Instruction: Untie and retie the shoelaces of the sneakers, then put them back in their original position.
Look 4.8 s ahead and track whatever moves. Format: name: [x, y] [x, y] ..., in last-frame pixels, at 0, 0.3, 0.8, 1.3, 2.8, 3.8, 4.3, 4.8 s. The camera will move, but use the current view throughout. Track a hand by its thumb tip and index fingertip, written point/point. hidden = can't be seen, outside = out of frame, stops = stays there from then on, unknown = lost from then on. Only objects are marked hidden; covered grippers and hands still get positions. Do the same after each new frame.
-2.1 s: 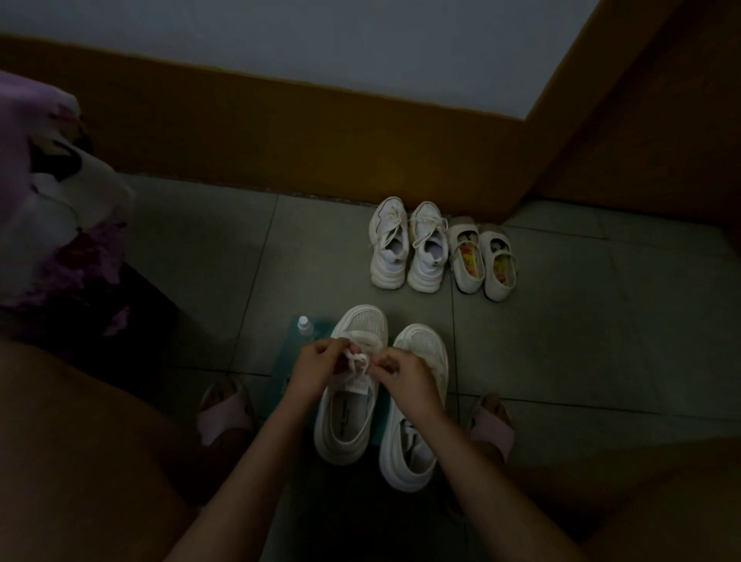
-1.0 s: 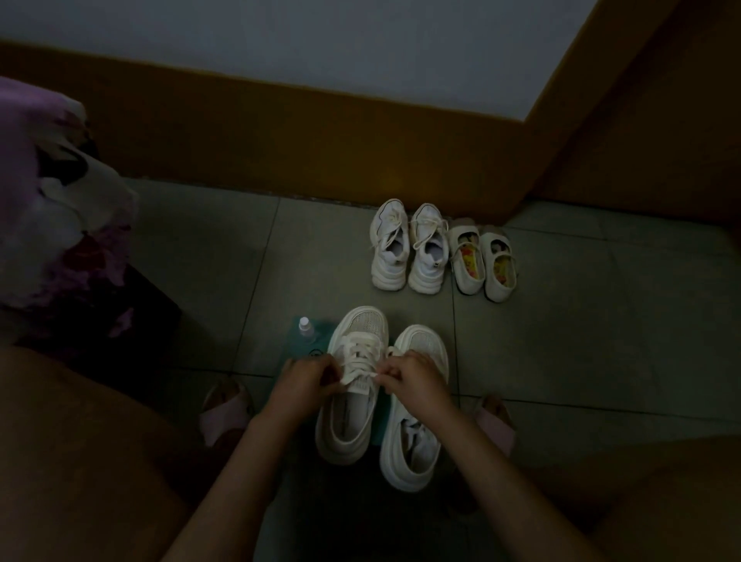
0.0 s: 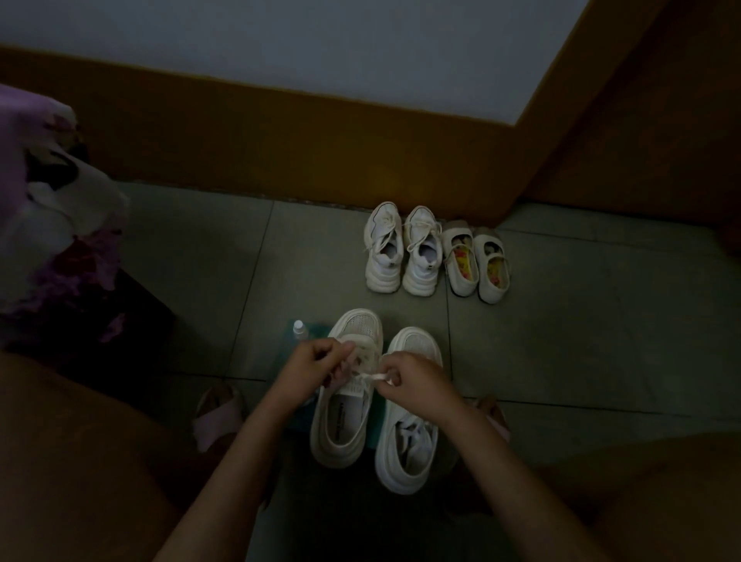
left hand: [351, 344]/[345, 367] [347, 346]/[361, 349] [352, 349]/[361, 357] [371, 361]/[376, 361] [348, 369]/[349, 363] [353, 370]/[349, 367] [331, 370]/[329, 369] [323, 372]/[319, 365]
right hand: [376, 381]/[386, 390] [359, 375]/[364, 380] [359, 346]/[364, 347] [354, 350]/[356, 346] [352, 368]/[353, 370] [360, 368]/[363, 376] [383, 369]/[385, 375] [378, 374]/[381, 379]

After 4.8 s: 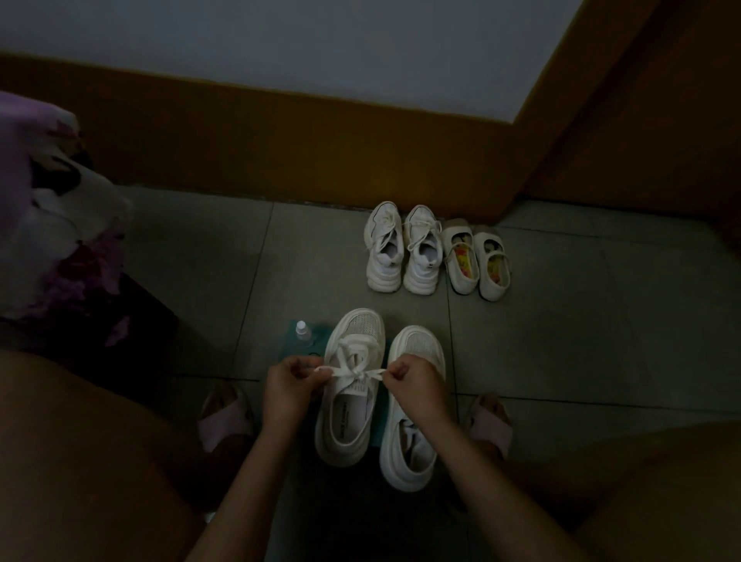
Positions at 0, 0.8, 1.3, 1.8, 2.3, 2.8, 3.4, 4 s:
left hand: [327, 372]/[323, 365] [307, 369]/[308, 366] [378, 369]/[383, 362] [407, 397]/[417, 393] [430, 399]/[430, 389] [415, 380]/[415, 396] [419, 391]/[419, 386] [413, 378]/[417, 391]
right hand: [381, 373]/[384, 377] [395, 370]/[394, 379] [433, 381]/[431, 381] [420, 416]/[427, 410] [431, 366]/[432, 374] [474, 332]/[480, 327] [427, 407]/[421, 393] [430, 393]/[434, 399]

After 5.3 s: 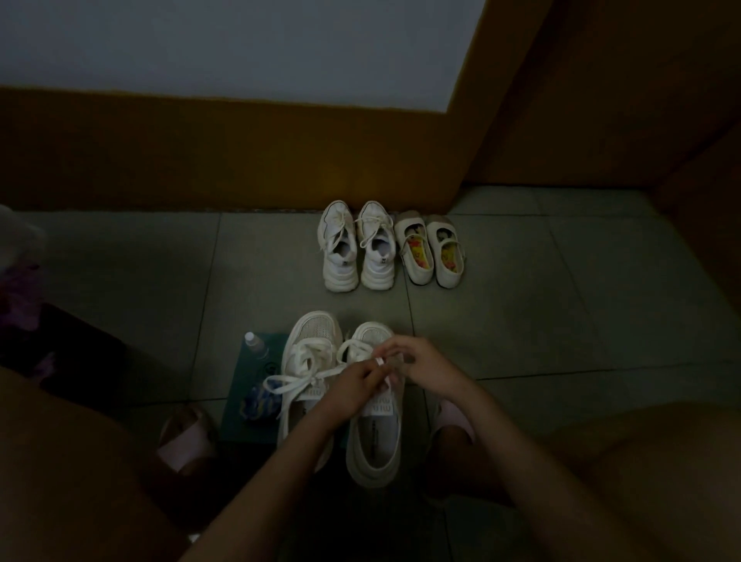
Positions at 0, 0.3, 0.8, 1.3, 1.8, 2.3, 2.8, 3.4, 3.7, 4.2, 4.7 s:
left hand: [388, 362]/[394, 383] [375, 363]/[383, 380] [382, 382]/[387, 376] [377, 383]/[381, 374] [381, 384]/[382, 375] [382, 385]/[381, 376] [349, 387]/[357, 399] [367, 392]/[363, 395] [353, 378]/[347, 391] [366, 365]/[377, 377] [393, 381]/[395, 393]
right hand: [394, 365]/[377, 357] [396, 372]/[397, 366] [400, 383]/[407, 398] [389, 383]/[379, 372] [398, 370]/[396, 369] [400, 379]/[383, 364] [414, 400]/[417, 399] [402, 391]/[408, 396] [406, 393]/[409, 396] [390, 390]/[390, 389] [382, 365]/[389, 365]

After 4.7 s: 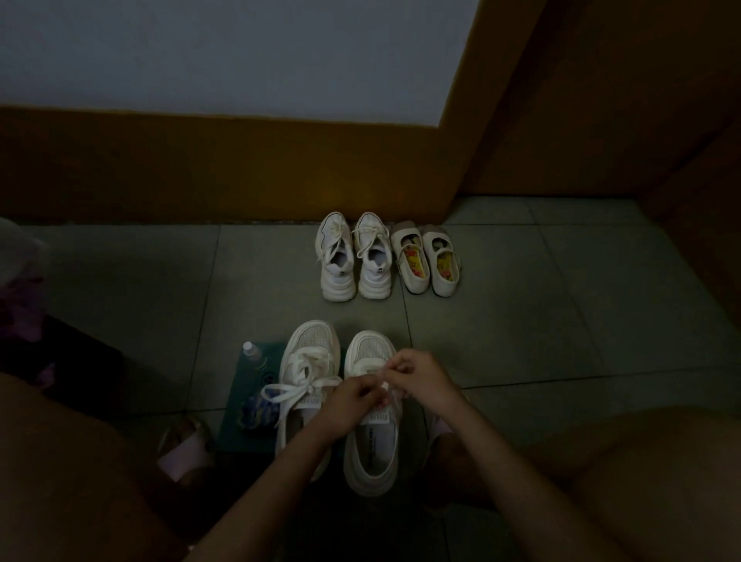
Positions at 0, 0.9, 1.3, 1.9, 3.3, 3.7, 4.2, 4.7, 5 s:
left hand: [389, 389]/[391, 401] [380, 373]/[383, 397] [371, 372]/[381, 386] [372, 377]/[381, 389] [372, 389]/[376, 383] [376, 386]/[382, 375] [371, 390]/[379, 379] [371, 390]/[373, 383] [358, 386]/[363, 386]
right hand: [378, 373]/[385, 373] [382, 387]/[383, 383] [388, 377]/[393, 378] [384, 372]/[389, 374] [378, 397]/[375, 395] [381, 398]/[380, 395] [378, 397]/[376, 396] [385, 392]/[388, 397] [384, 391]/[381, 394]

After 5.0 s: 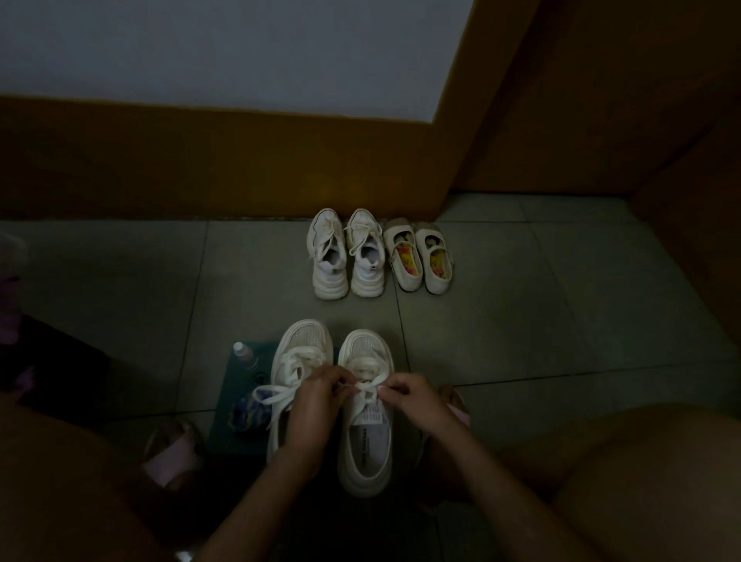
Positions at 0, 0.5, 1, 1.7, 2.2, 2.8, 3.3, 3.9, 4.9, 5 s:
white mesh sneaker: [366, 413] [366, 414] [366, 414] [366, 414] [366, 414] [364, 415] [365, 416] [363, 413] [373, 388] [376, 383]
left hand: [352, 386]/[357, 386] [338, 382]/[343, 388] [353, 399]/[358, 399] [336, 388]/[348, 391] [329, 397]/[336, 392] [335, 385]/[340, 382] [327, 392]/[333, 384] [326, 383]/[286, 364] [331, 381]/[280, 359] [330, 379]/[278, 358]
right hand: [379, 390]/[375, 394] [398, 394]/[398, 402] [391, 398]/[390, 397] [396, 398]/[395, 408] [396, 402]/[397, 412] [396, 397]/[398, 405] [394, 400]/[397, 412] [340, 388]/[396, 368] [357, 379]/[400, 347] [359, 374]/[402, 342]

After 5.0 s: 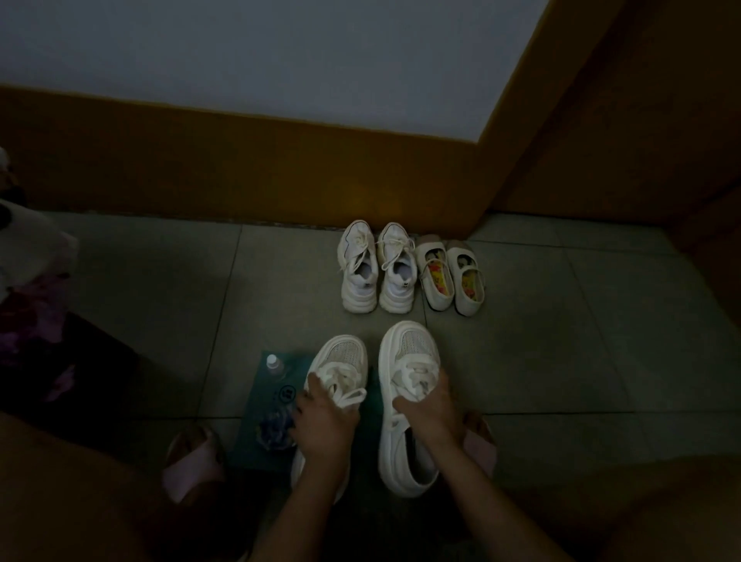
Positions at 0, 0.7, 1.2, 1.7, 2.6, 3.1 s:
white mesh sneaker: [332, 407] [344, 395] [298, 257] [242, 224] [274, 256] [275, 257]
white mesh sneaker: [409, 408] [409, 422] [390, 310] [314, 242] [317, 263] [317, 261]
left hand: [362, 400]/[309, 373] [369, 399]/[319, 360] [322, 258]/[268, 220] [263, 223]/[225, 194] [292, 253]/[256, 235] [294, 249]/[258, 235]
right hand: [392, 398]/[437, 367] [393, 412]/[434, 380] [369, 303]/[413, 273] [301, 230]/[339, 212] [304, 252]/[338, 238] [302, 250]/[337, 238]

